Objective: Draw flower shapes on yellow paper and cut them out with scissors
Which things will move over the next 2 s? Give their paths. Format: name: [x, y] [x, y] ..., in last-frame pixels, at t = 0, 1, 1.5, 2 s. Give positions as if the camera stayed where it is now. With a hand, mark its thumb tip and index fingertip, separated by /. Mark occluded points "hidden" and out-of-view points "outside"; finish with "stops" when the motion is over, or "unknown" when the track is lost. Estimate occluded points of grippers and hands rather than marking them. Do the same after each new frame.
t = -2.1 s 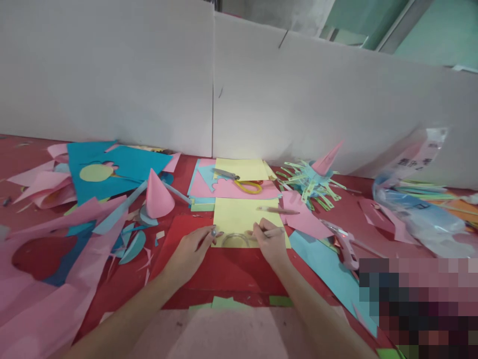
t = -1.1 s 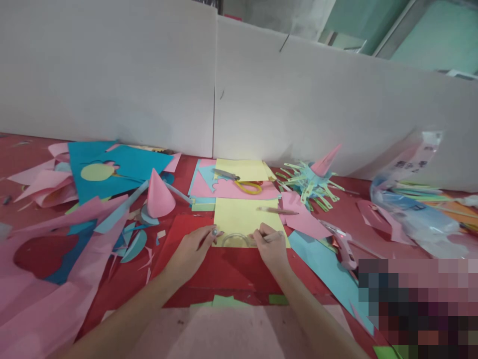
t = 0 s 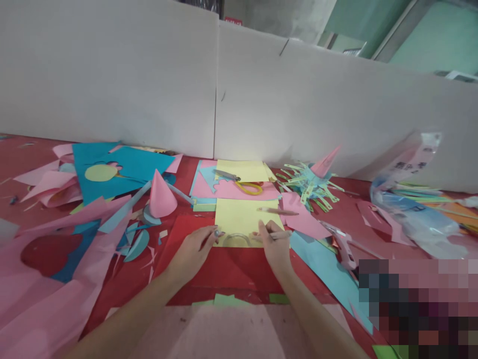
gray marker pen: [272, 235] [272, 260] [169, 227] [170, 222]
left hand: [217, 233]/[222, 234] [242, 264]/[245, 262] [161, 240]/[160, 247] [176, 239]/[176, 231]
right hand: [260, 224]/[266, 238] [256, 237]/[261, 259] [287, 220]/[280, 213] [284, 218]/[280, 212]

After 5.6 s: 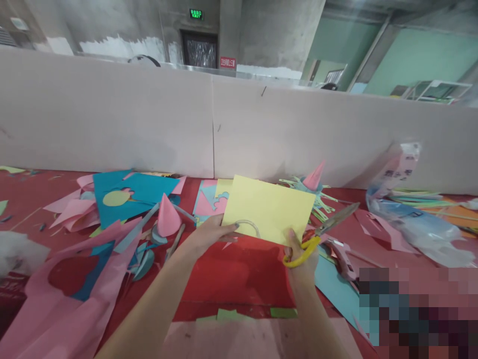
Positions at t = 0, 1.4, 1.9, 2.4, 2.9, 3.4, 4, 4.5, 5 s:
yellow paper sheet with drawn arc: [268, 210] [279, 207] [274, 207] [275, 207] [273, 208] [223, 167] [222, 170] [245, 179] [243, 176]
yellow-handled scissors: [317, 238] [327, 240] [322, 239] [322, 239] [322, 239] [283, 236] [243, 242] [250, 242] [250, 242]
left hand: [240, 224]/[242, 219] [238, 240]/[235, 235] [237, 227]/[235, 236] [251, 244]/[251, 231] [257, 227]/[255, 236] [215, 193]/[222, 197] [217, 193]/[223, 196] [230, 203]/[232, 209] [232, 204]/[233, 207]
right hand: [290, 231]/[296, 242] [297, 232]/[307, 244] [297, 230]/[303, 243] [295, 231]/[305, 243] [294, 231]/[300, 243] [277, 233]/[273, 242] [231, 244]/[237, 248] [238, 243]/[245, 250] [241, 242]/[242, 250]

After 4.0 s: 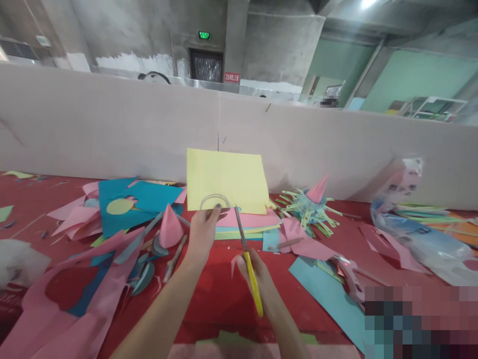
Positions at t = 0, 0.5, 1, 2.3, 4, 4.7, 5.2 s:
yellow paper sheet with drawn arc: [227, 182] [250, 191] [248, 188] [250, 190] [250, 191] [250, 195] [251, 197]
left hand: [222, 205]/[227, 208] [235, 216]/[236, 221] [237, 216]/[237, 220] [240, 218]/[242, 222] [239, 218]/[242, 224] [234, 214]/[237, 222] [233, 214]/[235, 222]
right hand: [235, 258]/[240, 263] [242, 258]/[249, 266] [245, 257]/[246, 265] [245, 258]/[246, 265] [246, 257]/[250, 270] stops

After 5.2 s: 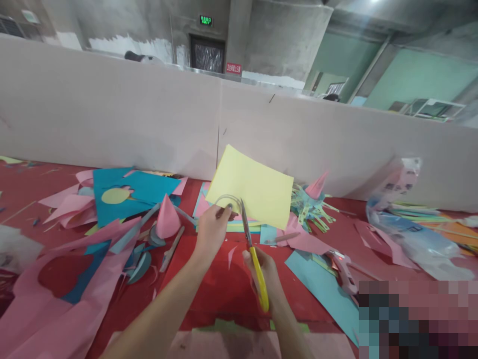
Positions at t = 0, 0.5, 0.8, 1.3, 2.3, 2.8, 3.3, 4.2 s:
yellow paper sheet with drawn arc: [251, 189] [257, 190] [263, 192] [264, 196] [265, 204] [263, 205] [260, 202] [260, 203]
right hand: [242, 251]/[250, 264] [249, 251]/[244, 261] [254, 248]/[241, 258] [250, 250]/[249, 262] stops

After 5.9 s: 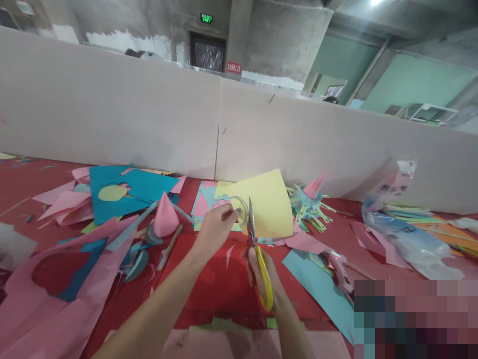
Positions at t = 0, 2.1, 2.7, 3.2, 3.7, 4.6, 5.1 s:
yellow paper sheet with drawn arc: [261, 204] [263, 214] [260, 212] [261, 214] [261, 214] [263, 216] [265, 218]

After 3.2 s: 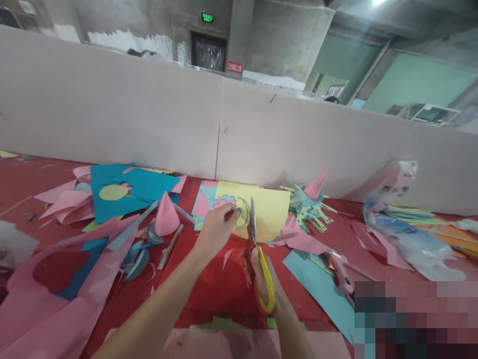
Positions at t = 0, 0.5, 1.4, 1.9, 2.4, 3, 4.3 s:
yellow paper sheet with drawn arc: [261, 213] [262, 213] [264, 216] [266, 218] [266, 220] [271, 222] [274, 226]

